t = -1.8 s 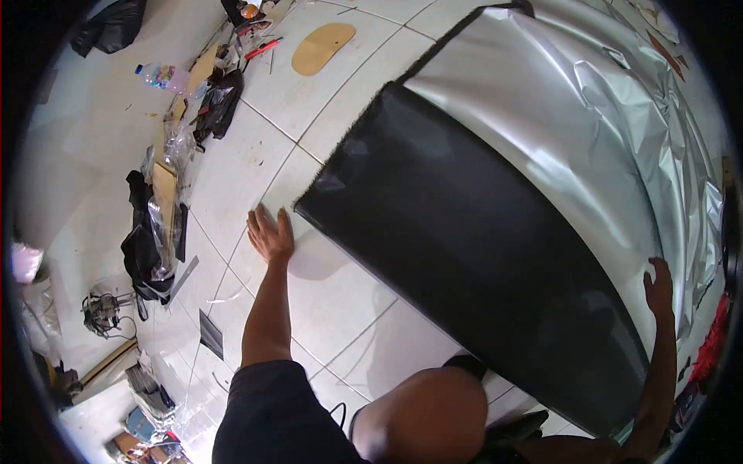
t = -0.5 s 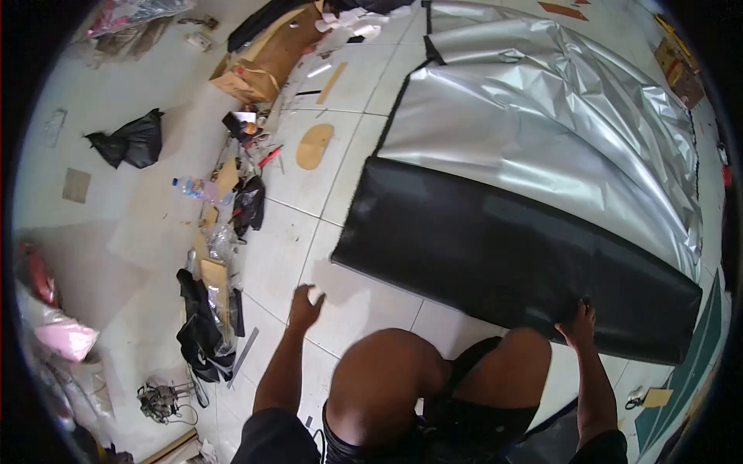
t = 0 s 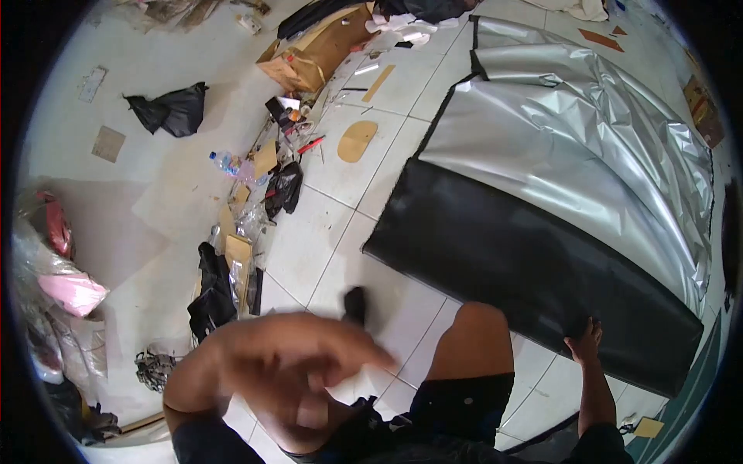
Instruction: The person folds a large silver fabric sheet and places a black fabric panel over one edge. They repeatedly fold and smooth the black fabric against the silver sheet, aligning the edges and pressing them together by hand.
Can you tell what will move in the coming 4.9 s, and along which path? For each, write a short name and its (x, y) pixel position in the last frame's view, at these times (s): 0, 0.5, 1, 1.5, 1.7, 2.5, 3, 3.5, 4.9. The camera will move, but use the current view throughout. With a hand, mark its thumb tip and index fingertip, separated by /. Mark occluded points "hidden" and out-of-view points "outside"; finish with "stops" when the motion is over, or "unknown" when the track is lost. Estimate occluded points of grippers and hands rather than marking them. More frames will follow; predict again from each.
left hand: (327, 396)/(352, 370) (248, 328)/(287, 331) (348, 256)/(346, 257) (365, 256)/(363, 251) (362, 257)/(362, 249) (367, 251)/(370, 241) (370, 217)/(377, 217) (386, 221)/(384, 228) (384, 220)/(383, 226)

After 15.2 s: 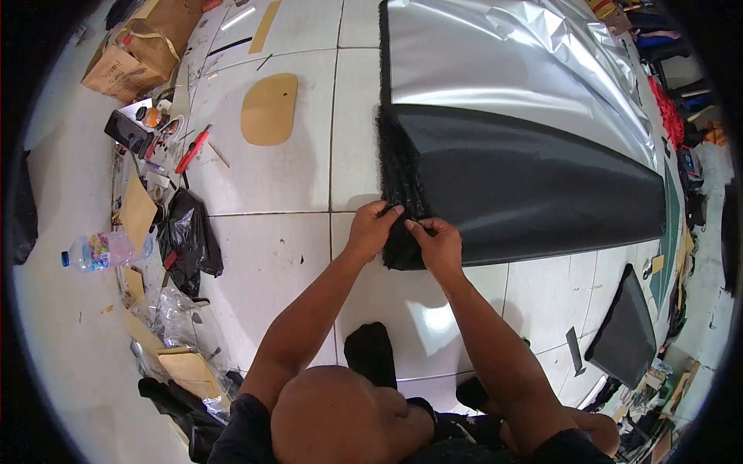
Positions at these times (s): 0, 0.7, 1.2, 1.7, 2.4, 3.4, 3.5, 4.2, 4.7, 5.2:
left hand: (400, 209)/(400, 217) (399, 210)/(401, 214) (400, 208)/(399, 217) (401, 209)/(401, 216) (402, 207)/(399, 217) (397, 209)/(390, 202) (398, 208)/(397, 206) stops
right hand: (412, 222)/(418, 228) (410, 226)/(414, 220) (418, 226)/(420, 221) (409, 227)/(415, 227) (414, 228)/(416, 220) (404, 229)/(414, 218) (399, 230)/(412, 218) (405, 219)/(413, 225) (413, 220)/(415, 211) (402, 222)/(413, 219)

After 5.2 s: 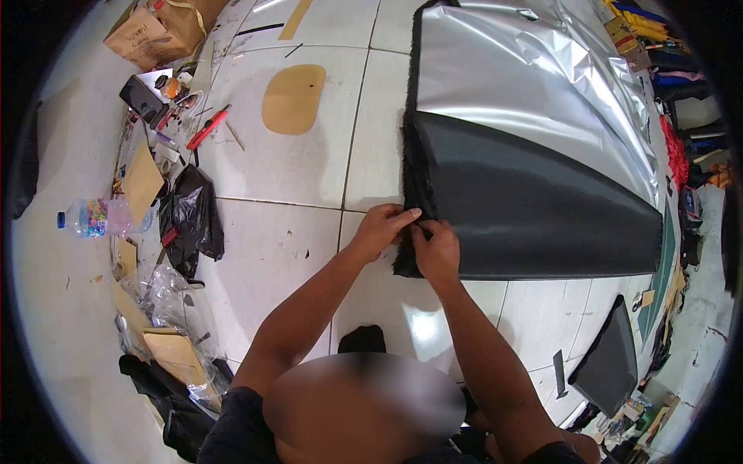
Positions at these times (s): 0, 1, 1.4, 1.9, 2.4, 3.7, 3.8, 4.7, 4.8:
black and silver fabric sheet: (534, 172) (540, 174) (546, 180) (541, 182) stops
right hand: (415, 229)/(424, 227) (415, 232)/(423, 229) (429, 230)/(431, 227) (418, 234)/(423, 230) (430, 231)/(431, 229) (414, 236)/(421, 227) (415, 235)/(422, 229) (418, 233)/(425, 231) (423, 231)/(427, 230)

